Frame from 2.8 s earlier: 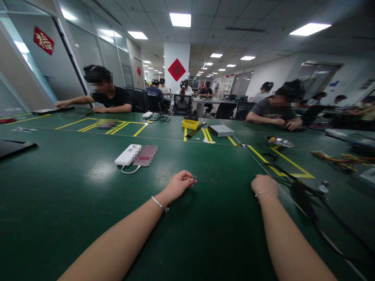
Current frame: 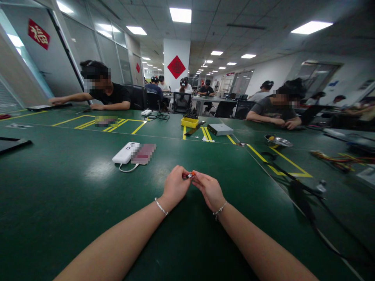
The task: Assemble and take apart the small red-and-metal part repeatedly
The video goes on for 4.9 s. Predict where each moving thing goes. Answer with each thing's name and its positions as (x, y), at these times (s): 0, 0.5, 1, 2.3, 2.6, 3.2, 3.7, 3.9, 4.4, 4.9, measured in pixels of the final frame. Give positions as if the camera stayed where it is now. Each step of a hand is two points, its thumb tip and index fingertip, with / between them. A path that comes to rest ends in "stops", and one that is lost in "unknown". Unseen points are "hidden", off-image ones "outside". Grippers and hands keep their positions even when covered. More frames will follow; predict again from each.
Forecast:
small dark red and metal switch body: (187, 176) (188, 176) (192, 177) (261, 180) (261, 180) hidden hidden hidden (189, 175) (190, 174)
small orange-red cap: (193, 174) (193, 175) (194, 176) (260, 179) (260, 179) (260, 179) (260, 179) (260, 179) (260, 179) (243, 179)
left hand: (189, 177)/(188, 178) (190, 177)/(187, 178) (193, 181)/(190, 177) (190, 186)/(190, 175) (190, 186)/(191, 177) (189, 186)/(192, 180) (190, 186)/(192, 180) (194, 187)/(194, 176) (190, 178)/(190, 173) (189, 178)/(191, 172)
right hand: (197, 174)/(193, 172) (196, 176)/(193, 173) (195, 177)/(194, 173) (208, 177)/(205, 168) (200, 184)/(198, 175) (258, 178)/(257, 177) (253, 173)/(252, 172) (217, 172)/(214, 171) (224, 170)/(223, 167) (252, 179)/(248, 178)

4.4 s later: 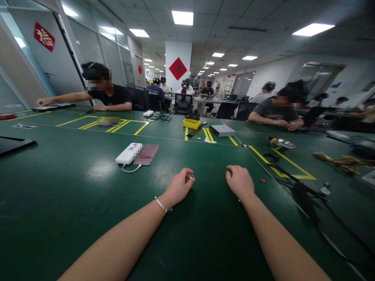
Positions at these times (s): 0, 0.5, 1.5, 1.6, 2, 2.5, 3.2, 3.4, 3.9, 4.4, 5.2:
small orange-red cap: (262, 180) (246, 180) (202, 180) (204, 180) (202, 178) (203, 176) (204, 176) (203, 176) (201, 177) (201, 174) (198, 173)
left hand: (193, 179)/(193, 174) (193, 179)/(194, 173) (195, 184)/(195, 181) (196, 184)/(196, 180) (196, 182)/(201, 180) (197, 183)/(199, 176) (196, 181)/(198, 177) (197, 181)/(197, 178) (197, 182)/(196, 179) (197, 180)/(196, 178) (195, 178)/(193, 175)
right hand: (228, 172)/(226, 168) (255, 180)/(251, 180) (202, 180)/(201, 177) (203, 177)/(201, 176) (203, 176)/(201, 178) (204, 179)/(203, 175) (205, 176)/(204, 174) (205, 177)/(204, 173) (201, 179)/(200, 175) (202, 175)/(201, 173) (201, 176)/(197, 171)

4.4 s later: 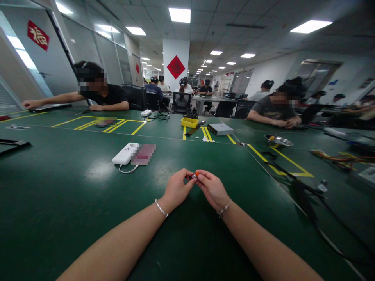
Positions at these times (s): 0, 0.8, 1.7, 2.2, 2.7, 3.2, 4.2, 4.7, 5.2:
small dark red and metal switch body: (193, 176) (191, 174) (258, 177) (259, 179) (259, 179) (258, 178) (194, 182) (190, 177) (190, 177)
small orange-red cap: (197, 174) (194, 173) (241, 177) (261, 178) (261, 178) (261, 178) (261, 178) (244, 180) (223, 181)
left hand: (194, 180)/(193, 177) (192, 177)/(190, 175) (190, 184)/(190, 180) (191, 187)/(193, 178) (192, 187)/(193, 178) (189, 186)/(193, 179) (195, 184)/(197, 179) (190, 177)/(192, 174) (192, 180)/(193, 175)
right hand: (199, 175)/(198, 172) (198, 176)/(194, 170) (260, 176)/(260, 178) (220, 170)/(219, 164) (213, 177)/(211, 169) (260, 181)/(257, 176) (198, 185)/(193, 181) (254, 176)/(257, 173) (230, 175)/(227, 173)

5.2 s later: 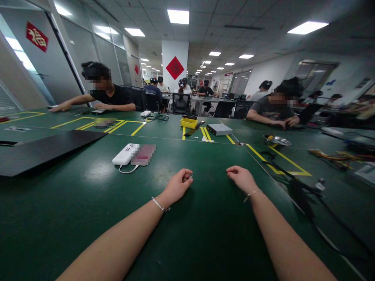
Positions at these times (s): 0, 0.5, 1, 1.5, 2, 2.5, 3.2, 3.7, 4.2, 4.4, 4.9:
small orange-red cap: (223, 180) (200, 182) (200, 177) (200, 179) (198, 177) (200, 176) (199, 176) (196, 174) (195, 173) hidden hidden
left hand: (192, 180)/(192, 175) (196, 184)/(195, 179) (193, 182)/(195, 175) (192, 183)/(196, 177) (192, 176)/(196, 177) (190, 172)/(192, 182) (194, 180)/(195, 177) (192, 178)/(192, 177) (192, 178)/(191, 177) (193, 179)/(192, 179) (191, 185)/(192, 180)
right hand: (229, 174)/(227, 173) (200, 182)/(201, 178) (202, 180)/(201, 174) (202, 176)/(199, 178) (201, 179)/(200, 175) (201, 177)/(200, 174) (200, 178)/(199, 175) (198, 176)/(194, 171) (198, 175)/(193, 171) (196, 177)/(193, 173) (256, 171)/(255, 170)

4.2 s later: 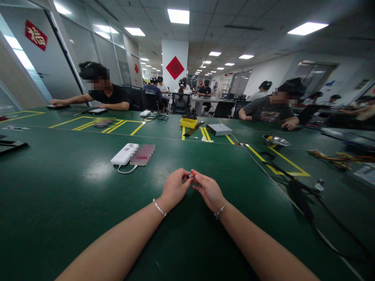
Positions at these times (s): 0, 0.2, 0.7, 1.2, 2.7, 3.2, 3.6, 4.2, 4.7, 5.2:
small dark red and metal switch body: (190, 176) (191, 178) hidden hidden hidden hidden (200, 178) (187, 173) (189, 176) (190, 178)
small orange-red cap: (193, 174) hidden hidden hidden hidden hidden (262, 181) (239, 174) (223, 169) (203, 176)
left hand: (191, 179)/(190, 178) (192, 180)/(191, 179) (190, 185)/(191, 181) (190, 187)/(191, 181) (191, 188)/(193, 181) (191, 188)/(194, 181) (193, 181)/(194, 174) (186, 171)/(189, 171) (192, 178)/(190, 174) (193, 182)/(190, 177)
right hand: (197, 176)/(192, 171) (195, 177)/(192, 173) (255, 171)/(253, 171) (254, 168)/(250, 166) (255, 177)/(253, 175) (257, 172)/(256, 171) (202, 179)/(200, 177) (255, 180)/(251, 173) (224, 170)/(224, 167) (203, 174)/(202, 172)

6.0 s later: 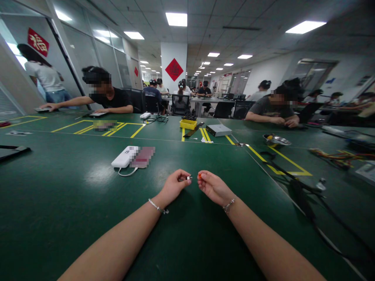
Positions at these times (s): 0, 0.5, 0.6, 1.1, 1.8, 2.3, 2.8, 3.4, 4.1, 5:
right hand: (202, 176)/(200, 174) (203, 172)/(199, 178) (201, 174)/(198, 178) (200, 180)/(200, 175) (201, 176)/(198, 176) (200, 180)/(200, 176) (197, 180)/(196, 176) (196, 179)/(193, 175) (195, 178)/(192, 175) unknown

